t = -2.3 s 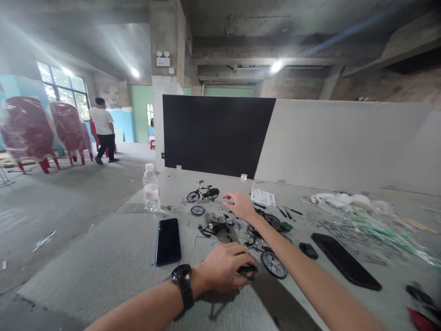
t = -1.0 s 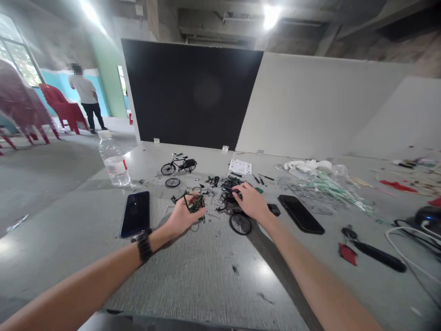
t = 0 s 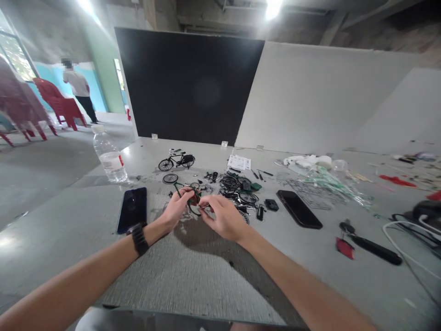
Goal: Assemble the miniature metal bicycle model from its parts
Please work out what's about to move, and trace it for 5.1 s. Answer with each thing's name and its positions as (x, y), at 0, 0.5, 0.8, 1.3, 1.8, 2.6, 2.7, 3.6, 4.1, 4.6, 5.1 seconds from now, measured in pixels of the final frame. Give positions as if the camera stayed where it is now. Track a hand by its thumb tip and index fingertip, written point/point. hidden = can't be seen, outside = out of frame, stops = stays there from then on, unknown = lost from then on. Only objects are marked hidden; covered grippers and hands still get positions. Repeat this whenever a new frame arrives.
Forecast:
green miniature bicycle frame: (192, 200) (193, 197) (194, 197) (185, 192) (188, 194) (190, 198) (190, 198) (197, 213) (199, 220) stops
left hand: (195, 190)/(194, 193) (197, 189)/(201, 190) (199, 190)/(201, 190) (187, 183)/(186, 185) (189, 186)/(189, 188) (194, 189)/(193, 191) (194, 189)/(193, 191) (208, 205)/(208, 208) (210, 212)/(211, 216) (211, 214)/(213, 218) (212, 216)/(213, 220)
right hand: (202, 210)/(199, 208) (212, 198)/(209, 195) (211, 199)/(207, 197) (213, 196)/(209, 195) (235, 179)/(229, 177) (252, 203)/(250, 199) (251, 205)/(249, 195) (241, 187)/(242, 182) (238, 187)/(236, 183) (237, 188)/(233, 184) (226, 192)/(222, 190)

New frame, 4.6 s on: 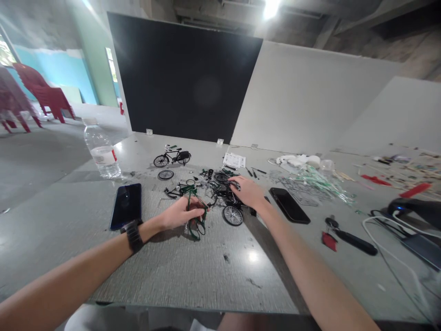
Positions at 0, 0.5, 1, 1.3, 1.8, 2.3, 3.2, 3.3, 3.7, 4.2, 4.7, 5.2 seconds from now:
right hand: (232, 184)/(228, 181) (222, 188)/(217, 186) (223, 190)/(222, 189) (228, 184)/(227, 184) (235, 182)/(236, 182) (243, 183)/(242, 181) (232, 185)/(227, 184) (231, 186)/(225, 185) (232, 183)/(230, 186) (230, 185)/(225, 184) (225, 186)/(222, 184) (224, 188)/(224, 184)

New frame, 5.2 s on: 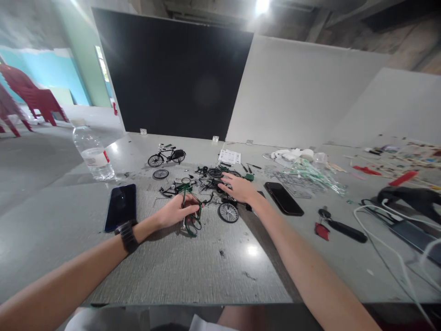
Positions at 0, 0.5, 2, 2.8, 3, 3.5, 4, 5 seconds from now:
green miniature bicycle frame: (189, 214) (190, 214) (190, 215) (191, 216) (192, 215) (191, 211) (189, 199) (191, 198)
left hand: (202, 206)/(199, 211) (202, 206)/(200, 211) (203, 208)/(200, 211) (203, 208)/(200, 214) (202, 207)/(201, 213) (201, 200)/(200, 204) (194, 188)/(194, 192) (197, 186)/(196, 190)
right hand: (219, 184)/(219, 181) (212, 188)/(212, 180) (221, 191)/(220, 189) (190, 187)/(186, 182) (170, 188)/(168, 185) (191, 169)/(187, 175) (199, 186)/(197, 187) (195, 185)/(194, 185)

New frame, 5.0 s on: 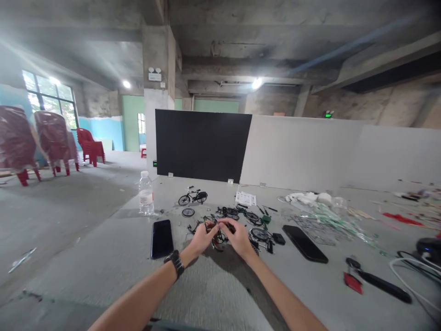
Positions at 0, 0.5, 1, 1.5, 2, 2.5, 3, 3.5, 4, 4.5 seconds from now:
green miniature bicycle frame: (216, 235) (213, 231) (210, 232) (211, 236) (213, 237) (210, 236) (208, 234) (200, 227) (195, 224) (196, 223)
left hand: (221, 225)/(219, 229) (215, 219)/(215, 218) (215, 223)/(215, 221) (216, 225)/(217, 228) (218, 228)/(219, 226) (215, 225)/(217, 225) (213, 223)/(215, 226) (203, 215)/(206, 218) (196, 211)/(200, 212) (196, 212)/(200, 212)
right hand: (220, 223)/(218, 223) (226, 224)/(223, 223) (217, 231)/(215, 229) (219, 228)/(219, 228) (221, 228)/(221, 229) (218, 231)/(219, 231) (216, 232)/(216, 229) (227, 228)/(227, 230) (212, 227)/(203, 221) (212, 219)/(209, 219)

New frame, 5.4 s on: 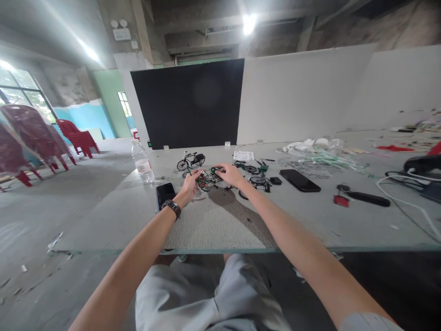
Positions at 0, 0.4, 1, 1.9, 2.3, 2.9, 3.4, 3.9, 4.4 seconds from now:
small dark green bicycle part: hidden hidden hidden (219, 177) (208, 173) stops
left hand: (202, 170)/(205, 171) (203, 170)/(205, 173) (203, 170)/(206, 173) (202, 171)/(204, 174) (205, 171)/(205, 174) (207, 173)/(206, 176) stops
right hand: (215, 171)/(212, 168) (218, 179)/(215, 175) (220, 180)/(217, 178) (218, 181)/(218, 177) (208, 172)/(208, 170) (205, 176)/(205, 173) (205, 177)/(206, 174) (206, 176)/(207, 172) (207, 174)/(207, 173)

